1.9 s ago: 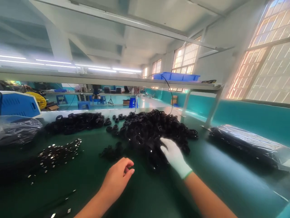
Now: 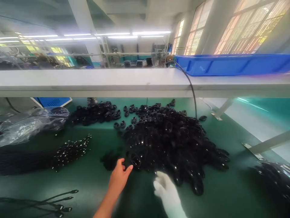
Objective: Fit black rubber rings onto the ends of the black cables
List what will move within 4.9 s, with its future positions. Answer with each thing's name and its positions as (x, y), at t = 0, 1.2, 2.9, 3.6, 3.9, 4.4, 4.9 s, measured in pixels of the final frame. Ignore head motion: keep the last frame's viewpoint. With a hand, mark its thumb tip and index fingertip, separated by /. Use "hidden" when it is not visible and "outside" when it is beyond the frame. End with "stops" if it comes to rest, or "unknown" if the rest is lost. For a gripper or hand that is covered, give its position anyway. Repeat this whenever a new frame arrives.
pile of black rings: (170, 142) (163, 135) (174, 140) stops
black ring: hidden hidden hidden (115, 159) (120, 158) (131, 156) (131, 158)
left hand: (130, 165)/(124, 159) (140, 123)/(140, 117) (109, 177)/(113, 176) (115, 153)/(124, 151) (118, 151)/(127, 149) (127, 153)/(129, 153) (127, 154)/(130, 155)

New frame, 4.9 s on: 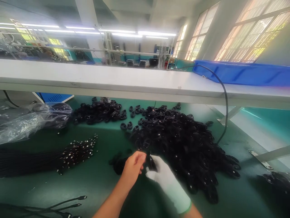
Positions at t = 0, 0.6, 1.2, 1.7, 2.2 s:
black ring: (150, 163) (148, 175) (143, 179) (140, 178) (140, 180)
left hand: (146, 159)/(148, 159) (143, 166)/(145, 161) (145, 181)/(140, 184) (134, 175)/(141, 169) (133, 169)/(142, 167)
right hand: (147, 173)/(148, 156) (150, 183)/(145, 164) (142, 191)/(140, 172) (141, 191)/(138, 173) (146, 174)/(138, 169)

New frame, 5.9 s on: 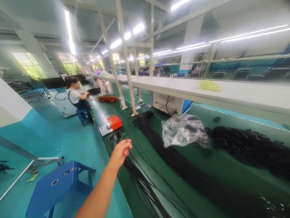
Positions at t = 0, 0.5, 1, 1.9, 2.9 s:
thick bundle of black cables: (186, 171) (186, 171) (186, 171) (173, 146) (179, 138)
left hand: (130, 144)/(131, 142) (130, 140)/(129, 138) (147, 124)/(148, 124) (156, 129)/(159, 128) (158, 120)/(160, 121)

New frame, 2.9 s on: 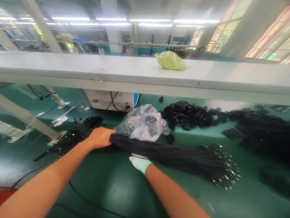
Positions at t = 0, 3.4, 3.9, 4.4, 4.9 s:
thick bundle of black cables: (147, 150) outside outside outside outside
left hand: (107, 141)/(111, 139) outside outside outside outside

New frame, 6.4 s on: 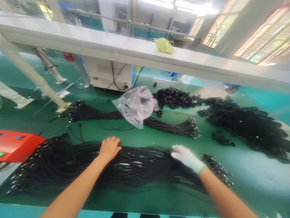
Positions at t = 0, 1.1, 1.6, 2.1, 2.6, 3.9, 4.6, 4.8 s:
thick bundle of black cables: (122, 165) (137, 165) (142, 164) (140, 164) (146, 173) (89, 179) (126, 170) (134, 169)
left hand: (123, 146)/(123, 146) (188, 167)/(189, 159) (178, 156)/(176, 151) (178, 171)/(175, 157) (137, 165)/(131, 155) (32, 177)/(19, 179) (112, 160)/(111, 149) (122, 157)/(120, 145)
right hand: (175, 154)/(173, 149) (213, 176)/(207, 171) (208, 165)/(203, 160) (209, 165)/(200, 155) (163, 160)/(157, 151) (105, 150)/(103, 143) (150, 148)/(149, 147) (169, 148)/(167, 145)

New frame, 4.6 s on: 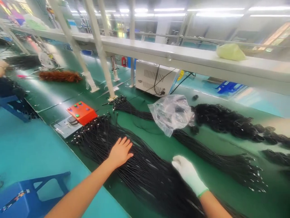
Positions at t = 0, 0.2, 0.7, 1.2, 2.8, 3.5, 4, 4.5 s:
thick bundle of black cables: (145, 170) (153, 174) (177, 185) (206, 201) outside outside outside outside
left hand: (135, 153)/(136, 143) (144, 154)/(145, 143) (194, 178)/(198, 175) outside outside outside outside outside
right hand: (175, 162)/(173, 160) (202, 176)/(199, 170) outside/(264, 216) outside outside unknown

